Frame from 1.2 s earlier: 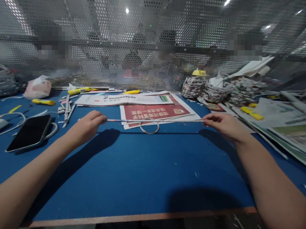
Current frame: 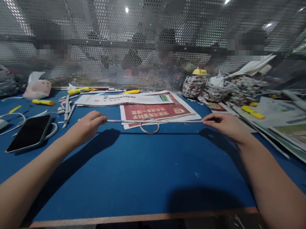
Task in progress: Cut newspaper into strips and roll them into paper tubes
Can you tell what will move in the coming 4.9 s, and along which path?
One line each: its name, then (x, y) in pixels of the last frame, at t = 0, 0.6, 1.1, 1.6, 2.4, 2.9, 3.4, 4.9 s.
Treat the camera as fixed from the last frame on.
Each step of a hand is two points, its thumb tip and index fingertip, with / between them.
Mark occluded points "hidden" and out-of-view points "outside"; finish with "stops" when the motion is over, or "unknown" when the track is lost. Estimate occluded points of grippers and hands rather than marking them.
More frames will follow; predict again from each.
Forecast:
rolled newspaper tube: (146, 122) (180, 155) (186, 162) (178, 164) (182, 162) (186, 159) (181, 162) (179, 159)
thin white tape roll: (150, 127) (150, 127) (150, 127) (150, 127) (150, 127) (150, 127) (150, 127) (140, 129)
left hand: (101, 121)/(108, 122) (130, 145)/(133, 147) (127, 149)/(131, 150) (131, 154)/(129, 158) (126, 148)/(127, 151) (125, 154)/(130, 155) (124, 155)/(130, 157) (130, 157)/(133, 156)
right hand: (200, 121)/(202, 122) (158, 151)/(151, 143) (138, 155)/(137, 153) (139, 155)/(138, 156) (142, 154)/(143, 155) (143, 156)/(143, 157) (142, 158)/(142, 160) (146, 135)/(143, 137)

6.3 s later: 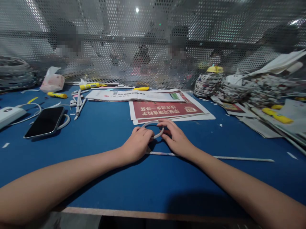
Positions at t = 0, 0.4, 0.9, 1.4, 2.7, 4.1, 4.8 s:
left hand: (149, 138)/(151, 140) (148, 142)/(152, 143) (154, 140)/(158, 125) (152, 137)/(151, 141) (147, 142)/(150, 142) (156, 142)/(155, 142) (148, 152)/(148, 151)
right hand: (163, 134)/(157, 127) (160, 136)/(163, 117) (166, 134)/(159, 121) (162, 135)/(159, 131) (159, 137)/(154, 138) (158, 138)/(152, 129) (155, 150)/(149, 138)

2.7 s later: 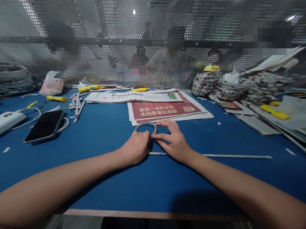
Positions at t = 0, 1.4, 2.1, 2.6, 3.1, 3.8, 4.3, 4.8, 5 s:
rolled newspaper tube: (200, 155) (200, 155) (201, 156) (203, 146) (207, 142) (203, 149) (206, 148) (208, 142) (202, 141)
small white piece of tape with backing: hidden hidden (150, 136) (154, 136) (153, 138) (157, 124) (153, 137) (155, 137) (160, 127)
left hand: (146, 143)/(149, 143) (154, 142)/(153, 142) (147, 152)/(147, 151) (146, 134)/(137, 141) (149, 141)/(136, 147) (139, 136)/(137, 138) (142, 139)/(140, 143) (151, 142)/(149, 147) (149, 141)/(149, 146)
right hand: (157, 137)/(153, 139) (156, 138)/(150, 129) (154, 150)/(147, 138) (161, 143)/(152, 140) (160, 145)/(151, 141) (159, 141)/(155, 124) (161, 148)/(151, 141) (162, 149)/(151, 140) (157, 147)/(155, 129)

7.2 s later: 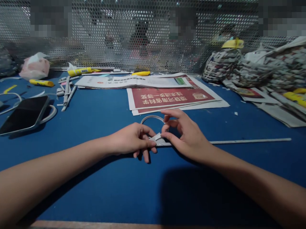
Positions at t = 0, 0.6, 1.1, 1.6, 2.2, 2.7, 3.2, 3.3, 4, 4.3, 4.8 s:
right hand: (164, 131)/(159, 114) (165, 130)/(160, 112) (163, 130)/(157, 113) (163, 130)/(159, 112) (163, 131)/(159, 115) (163, 130)/(159, 115) (163, 130)/(158, 115) (163, 130)/(158, 116) (163, 134)/(154, 123) (164, 136)/(151, 129) (162, 123)/(164, 111)

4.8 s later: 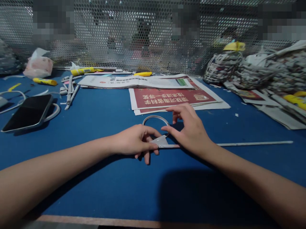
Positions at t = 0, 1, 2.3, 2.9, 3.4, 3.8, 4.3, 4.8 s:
small white piece of tape with backing: (162, 137) (155, 142) (157, 141) (158, 143) (159, 143) (159, 142) (171, 116) (171, 116)
left hand: (161, 147)/(165, 146) (161, 149)/(158, 149) (161, 148)/(160, 150) (160, 148)/(159, 152) (161, 149)/(160, 154) (161, 149)/(157, 153) (163, 147)/(165, 144) (164, 146)/(165, 140)
right hand: (164, 123)/(167, 111) (160, 140)/(167, 149) (161, 142)/(167, 146) (161, 142)/(168, 148) (163, 143)/(169, 150) (163, 141)/(168, 148) (183, 116)/(177, 119) (171, 133)/(161, 124)

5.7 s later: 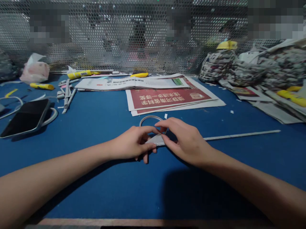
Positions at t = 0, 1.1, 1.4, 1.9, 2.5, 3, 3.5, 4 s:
left hand: (158, 144)/(162, 139) (160, 145)/(161, 139) (159, 145)/(160, 140) (158, 144)/(161, 139) (159, 144)/(159, 138) (158, 144)/(156, 138) (158, 143)/(155, 139) (158, 143)/(155, 143)
right hand: (166, 134)/(156, 130) (167, 137)/(157, 127) (166, 139)/(158, 125) (162, 132)/(160, 123) (163, 134)/(159, 124) (163, 136)/(158, 127) (163, 133)/(160, 131) (165, 146)/(167, 138)

